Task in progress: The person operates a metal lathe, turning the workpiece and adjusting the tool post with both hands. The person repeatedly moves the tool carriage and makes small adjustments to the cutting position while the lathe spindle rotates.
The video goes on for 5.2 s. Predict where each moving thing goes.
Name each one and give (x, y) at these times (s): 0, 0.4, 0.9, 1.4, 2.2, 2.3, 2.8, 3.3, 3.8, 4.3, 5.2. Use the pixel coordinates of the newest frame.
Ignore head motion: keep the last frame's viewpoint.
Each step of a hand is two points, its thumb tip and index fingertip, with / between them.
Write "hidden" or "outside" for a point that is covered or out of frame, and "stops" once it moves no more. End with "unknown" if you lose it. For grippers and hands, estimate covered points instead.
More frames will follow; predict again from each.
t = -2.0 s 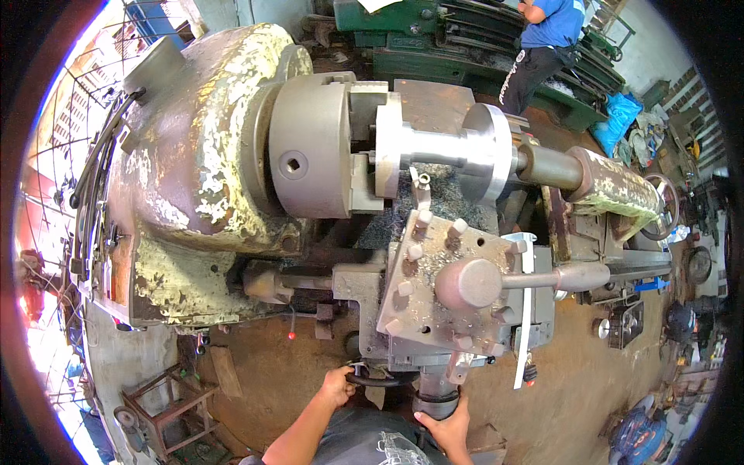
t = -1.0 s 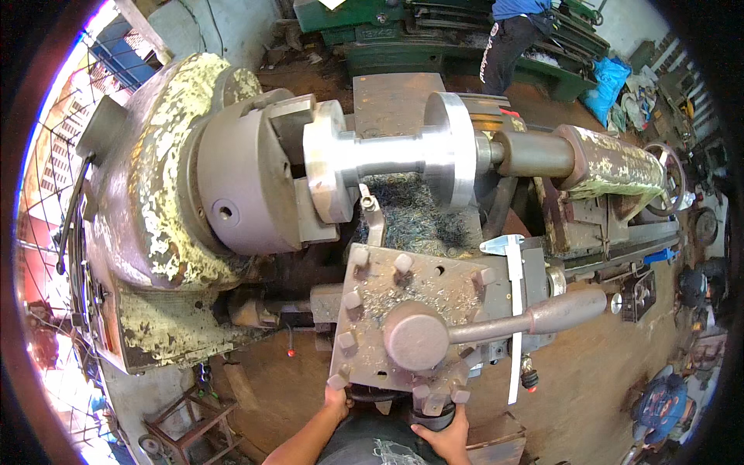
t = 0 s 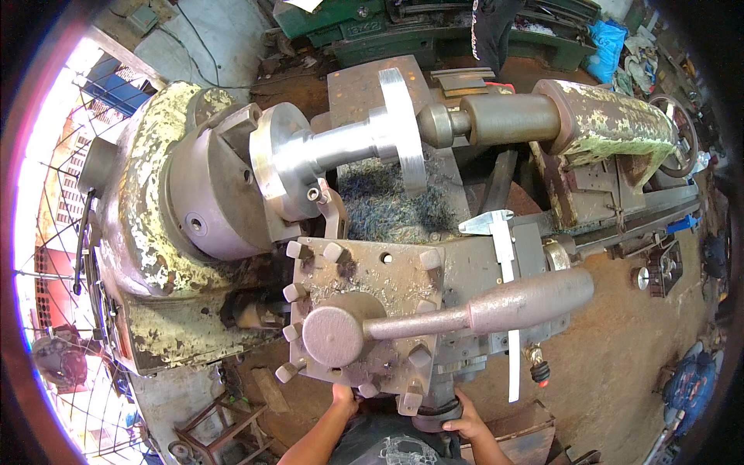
gray cross-slide dial with crank: (437, 415) (439, 410) (437, 407) (439, 406) (434, 407) (433, 408) (436, 405) (440, 401) (438, 400) (442, 400) (454, 408)
left hand: (347, 369)/(355, 372) (357, 375)/(357, 379) (366, 365)/(369, 367) (365, 366)/(370, 366) (355, 365)/(372, 368) (354, 364)/(371, 367) (334, 363)/(332, 368) (309, 341)/(317, 342) (332, 350)/(333, 357) (370, 374)/(375, 376) (370, 377)/(367, 378)
right hand: (443, 425)/(442, 389) (445, 421)/(448, 384) (415, 419)/(475, 386) (419, 417)/(476, 383) (414, 418)/(469, 384) (414, 418)/(469, 383) (417, 416)/(472, 382) (420, 413)/(475, 381) (417, 414)/(474, 384) (423, 416)/(463, 390) (421, 431)/(421, 429)

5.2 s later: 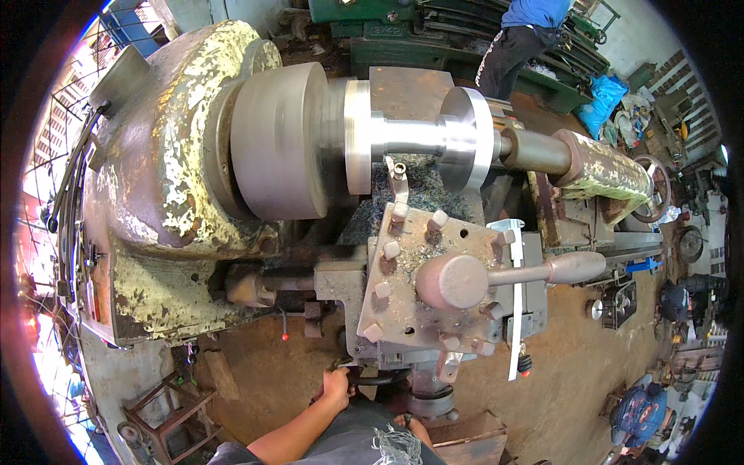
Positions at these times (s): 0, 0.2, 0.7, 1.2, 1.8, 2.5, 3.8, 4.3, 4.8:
left hand: (349, 368)/(343, 369) (345, 370)/(347, 371) (346, 368)/(341, 370) (344, 365)/(347, 369) (342, 364)/(349, 367) (341, 360)/(345, 363) (340, 355)/(347, 361) stops
right hand: (397, 424)/(397, 422) (424, 436)/(424, 433) (409, 420)/(408, 421) (406, 431)/(409, 424) (410, 403)/(464, 377) (422, 405)/(454, 371) (435, 401)/(442, 367) (423, 400)/(451, 364) (421, 400)/(453, 365)

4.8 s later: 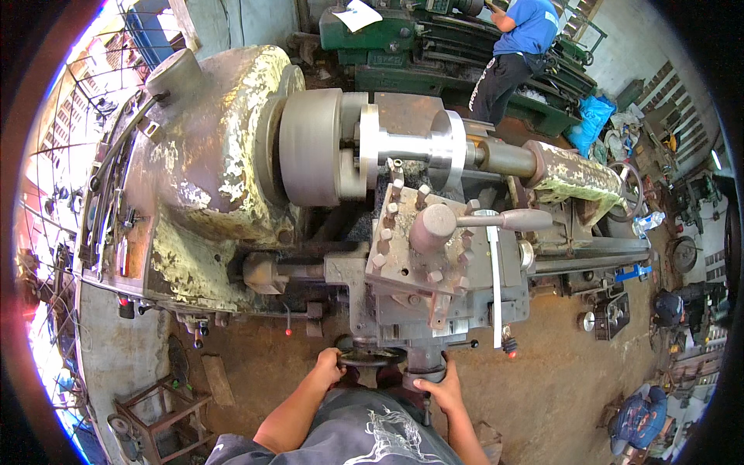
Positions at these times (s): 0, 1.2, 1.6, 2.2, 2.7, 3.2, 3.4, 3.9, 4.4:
ribbed black lever with red tip: (509, 345) (509, 345) (509, 345) (509, 345) (509, 345) (513, 330) stops
left hand: (339, 349)/(339, 353) (348, 354)/(348, 357) (347, 351)/(352, 353) (346, 353)/(352, 358) (365, 365)/(346, 358) (369, 366)/(358, 357) (369, 370)/(348, 358) (367, 369)/(334, 362) (362, 367)/(341, 358)
right hand: (415, 382)/(445, 354) (433, 383)/(435, 357) (466, 348)/(457, 351) (467, 336)/(456, 338) (522, 333)/(520, 333) (509, 318)/(513, 324) (509, 318)/(512, 325) (509, 318)/(512, 324) (514, 315)/(516, 322)

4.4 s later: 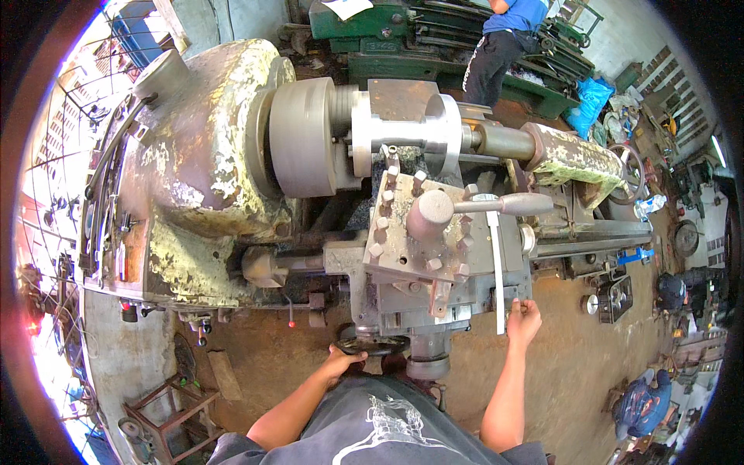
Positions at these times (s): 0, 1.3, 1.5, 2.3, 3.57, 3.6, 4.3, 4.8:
ribbed black lever with red tip: (518, 314) (513, 323) (513, 322) (512, 327) (510, 324) stops
left hand: (366, 356)/(345, 348) (369, 351)/(339, 344) (371, 353)/(339, 341) (371, 350)/(351, 347) (356, 356)/(353, 352) (355, 356)/(353, 352) (351, 352)/(347, 344) (344, 346)/(348, 351)
right hand: (517, 300)/(519, 307) (522, 301)/(522, 305) (524, 303)/(524, 306) (542, 342)/(544, 340) (518, 305)/(520, 307) stops

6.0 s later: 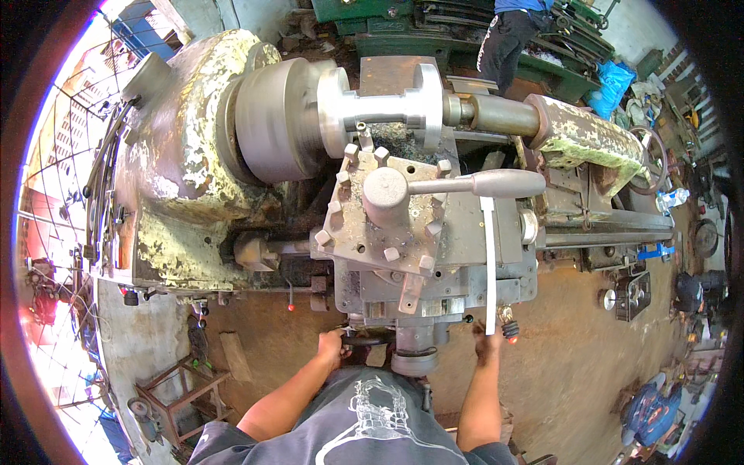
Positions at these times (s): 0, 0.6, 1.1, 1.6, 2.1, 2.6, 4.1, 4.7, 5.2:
right hand: (492, 318)/(488, 318) (476, 317)/(470, 318) (478, 316)/(471, 319) (478, 316)/(472, 319) (478, 316)/(471, 319) (478, 316)/(470, 318) (505, 335)/(501, 333) (480, 345)/(477, 345) (457, 346)/(456, 344)

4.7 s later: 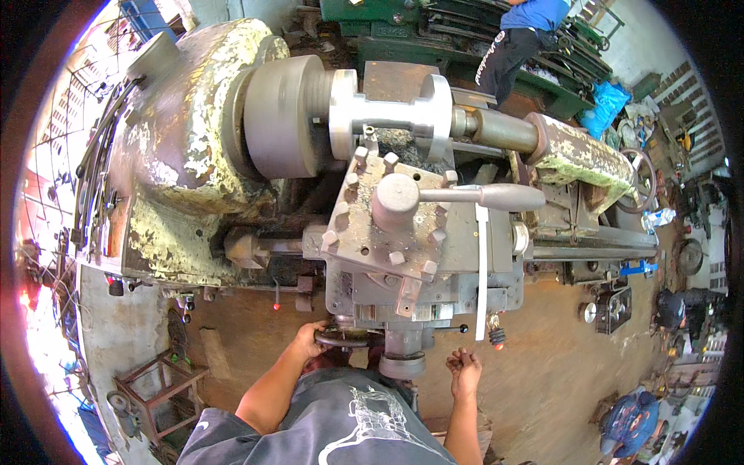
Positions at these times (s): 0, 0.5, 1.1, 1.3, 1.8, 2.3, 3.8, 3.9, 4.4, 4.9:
black carriage handwheel: (348, 337) (366, 340) (368, 349) (366, 349) (364, 348) (361, 345) (345, 338) (352, 339) stops
left hand: (322, 325)/(328, 324) (333, 329)/(328, 327) (335, 339)/(328, 340) (335, 337)/(328, 339) (332, 335)/(330, 337) (329, 331)/(333, 337) (352, 347)/(313, 329) (354, 351)/(313, 330) (351, 346)/(323, 330) (280, 395)/(280, 400)
right hand: (465, 351)/(461, 351) (443, 351)/(441, 349) (388, 371)/(432, 343) (391, 372)/(433, 343) (408, 376)/(425, 341) (471, 332)/(467, 333) (516, 315)/(512, 318) (516, 312)/(512, 316) (512, 310)/(512, 315) (507, 309)/(507, 316)

